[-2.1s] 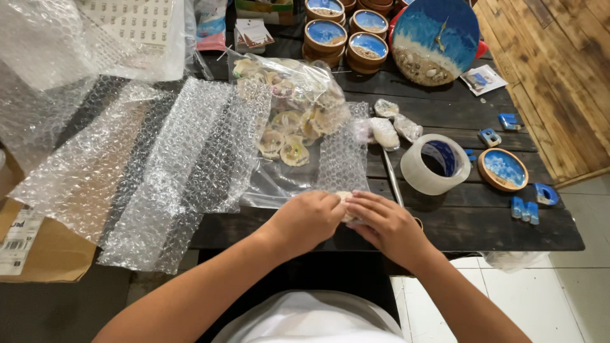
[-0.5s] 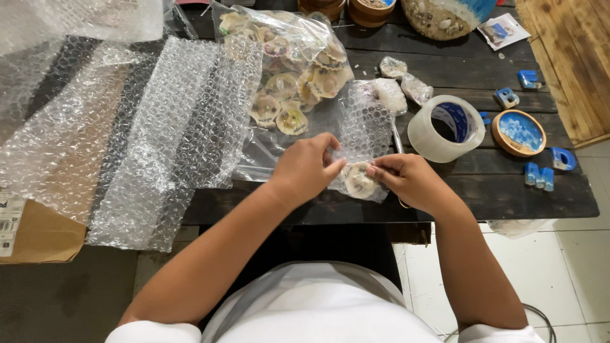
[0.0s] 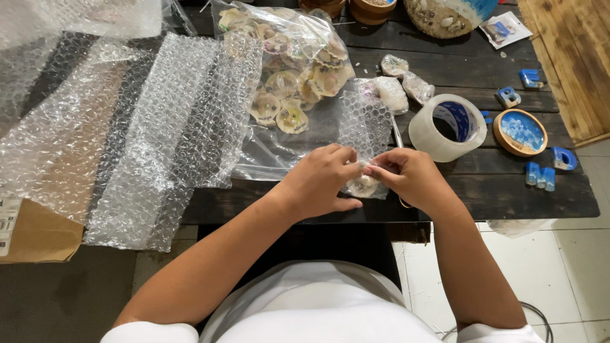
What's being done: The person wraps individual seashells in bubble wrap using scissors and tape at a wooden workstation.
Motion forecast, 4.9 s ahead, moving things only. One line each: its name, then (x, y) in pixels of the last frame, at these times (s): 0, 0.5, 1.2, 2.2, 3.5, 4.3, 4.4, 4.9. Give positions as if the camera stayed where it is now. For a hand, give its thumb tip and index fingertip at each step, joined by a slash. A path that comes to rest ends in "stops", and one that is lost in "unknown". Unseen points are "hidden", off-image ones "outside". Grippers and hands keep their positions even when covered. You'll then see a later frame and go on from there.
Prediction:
seashell: (362, 184) (360, 175) (366, 150) (346, 168) (335, 206) (317, 241) (306, 233) (351, 272)
small bubble wrap strip: (365, 136) (368, 139) (370, 135) (350, 159) (334, 205) (319, 230) (306, 228) (308, 292)
roll of clear tape: (447, 128) (447, 128) (447, 128) (447, 128) (447, 128) (447, 128) (447, 128) (361, 168)
left hand: (357, 202)/(355, 174) (359, 194)/(354, 164) (371, 138)/(352, 134) (328, 151)/(311, 140) (338, 218)/(332, 192) (312, 242)/(318, 231) (303, 235)/(305, 225) (337, 262)/(349, 254)
right hand: (369, 175)/(374, 166) (366, 195)/(367, 173) (375, 145)/(372, 137) (354, 182)/(355, 165) (344, 210)/(350, 204) (406, 188)/(419, 178) (431, 157)/(451, 135) (373, 201)/(382, 197)

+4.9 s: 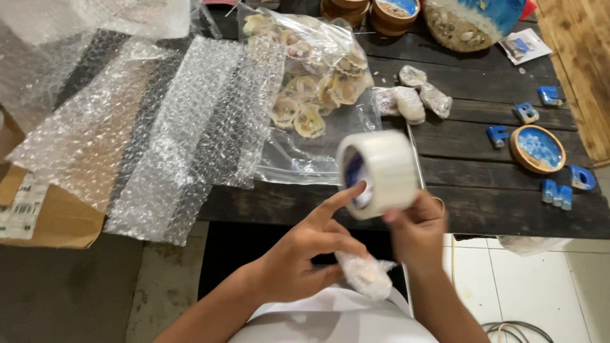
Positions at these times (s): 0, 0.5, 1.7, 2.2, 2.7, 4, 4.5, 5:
small bubble wrap strip: (366, 275) (361, 260) (356, 260) (356, 263) (357, 259) (359, 245) (358, 241) (358, 239)
roll of clear tape: (377, 173) (349, 196) (350, 201) (350, 204) (349, 203) (347, 193) (345, 193) (347, 187)
left hand: (352, 265)/(366, 257) (341, 264)/(359, 248) (333, 261)/(348, 249) (329, 261)/(348, 248) (334, 260)/(345, 248) (339, 253)/(347, 238) (342, 250)/(349, 236) (346, 249)/(346, 233)
right hand: (388, 208)/(397, 204) (384, 192)/(390, 154) (365, 191)/(347, 169) (366, 190)/(359, 182) (373, 195)/(370, 195) (381, 194)/(373, 196) (384, 194)/(369, 197) (379, 169)/(371, 172)

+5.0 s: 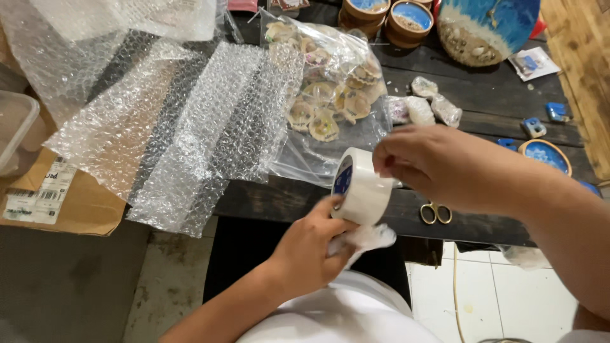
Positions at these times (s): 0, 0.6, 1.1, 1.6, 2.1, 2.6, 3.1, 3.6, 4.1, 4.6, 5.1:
seashell: hidden hidden (355, 171) (348, 152) (350, 150) (350, 151) (349, 150) (364, 131) (358, 153) (375, 178) (382, 209)
small bubble wrap strip: (367, 239) (366, 196) (353, 170) (348, 151) (350, 149) (350, 149) (350, 148) (365, 128) (358, 150) (375, 176) (382, 210)
roll of clear tape: (362, 186) (364, 165) (356, 194) (362, 138) stops
gold-handled scissors: (434, 208) (434, 208) (428, 180) (436, 190) (466, 179) (429, 163) (422, 153) (418, 138) (412, 169) stops
left hand: (355, 249)/(356, 233) (360, 197)/(383, 175) (347, 169)/(365, 164) (344, 146)/(339, 147) (347, 145)/(340, 146) (346, 145)/(337, 146) (348, 144)/(352, 148) (352, 127)/(371, 116) (349, 149)/(366, 135) (369, 177)/(384, 160) (374, 214)/(399, 176)
right hand: (391, 172)/(383, 175) (383, 152)/(381, 151) (437, 210)/(445, 205) (457, 227)/(456, 216) (487, 208)/(474, 201) (458, 196)/(443, 159) (454, 170)/(435, 148) (436, 172)/(433, 147) (432, 196)/(432, 185) (435, 157)/(436, 143) (428, 145)/(425, 131)

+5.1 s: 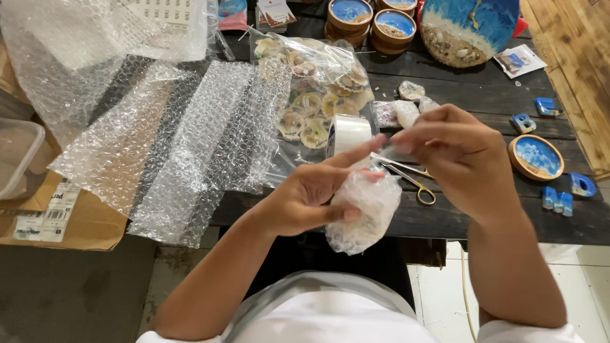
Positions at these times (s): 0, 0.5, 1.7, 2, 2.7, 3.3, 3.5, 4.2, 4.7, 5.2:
seashell: (363, 210) hidden (345, 200) (340, 192) (338, 192) (343, 200) (344, 202) (331, 190) (331, 208) (339, 211)
small bubble wrap strip: (363, 211) (361, 224) (346, 207) (340, 199) (338, 198) (343, 205) (344, 207) (331, 193) (333, 211) (343, 209)
left hand: (357, 214)/(376, 177) (360, 248)/(379, 246) (344, 208)/(344, 200) (341, 202)/(333, 196) (338, 201)/(331, 197) (345, 207)/(342, 197) (344, 200)/(340, 196) (333, 198)/(322, 186) (338, 219)/(333, 190) (341, 230)/(322, 216)
right hand: (408, 147)/(403, 133) (404, 210)/(379, 161) (401, 201)/(425, 146) (371, 215)/(366, 207) (345, 205)/(364, 186) (351, 208)/(361, 176) (361, 195)/(364, 176) (376, 192)/(362, 172) (363, 211)/(358, 191) (362, 208)/(359, 195)

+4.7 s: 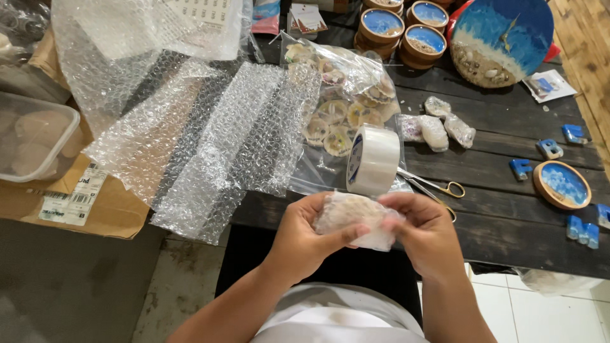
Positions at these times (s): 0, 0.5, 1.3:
seashell: (355, 218) (364, 222) (363, 255)
small bubble wrap strip: (356, 221) (367, 220) (363, 258)
left hand: (365, 230)/(359, 200) (366, 241)/(346, 225) (358, 237)/(368, 225)
right hand: (387, 224)/(381, 203) (386, 220)/(383, 207) (390, 245)/(375, 223)

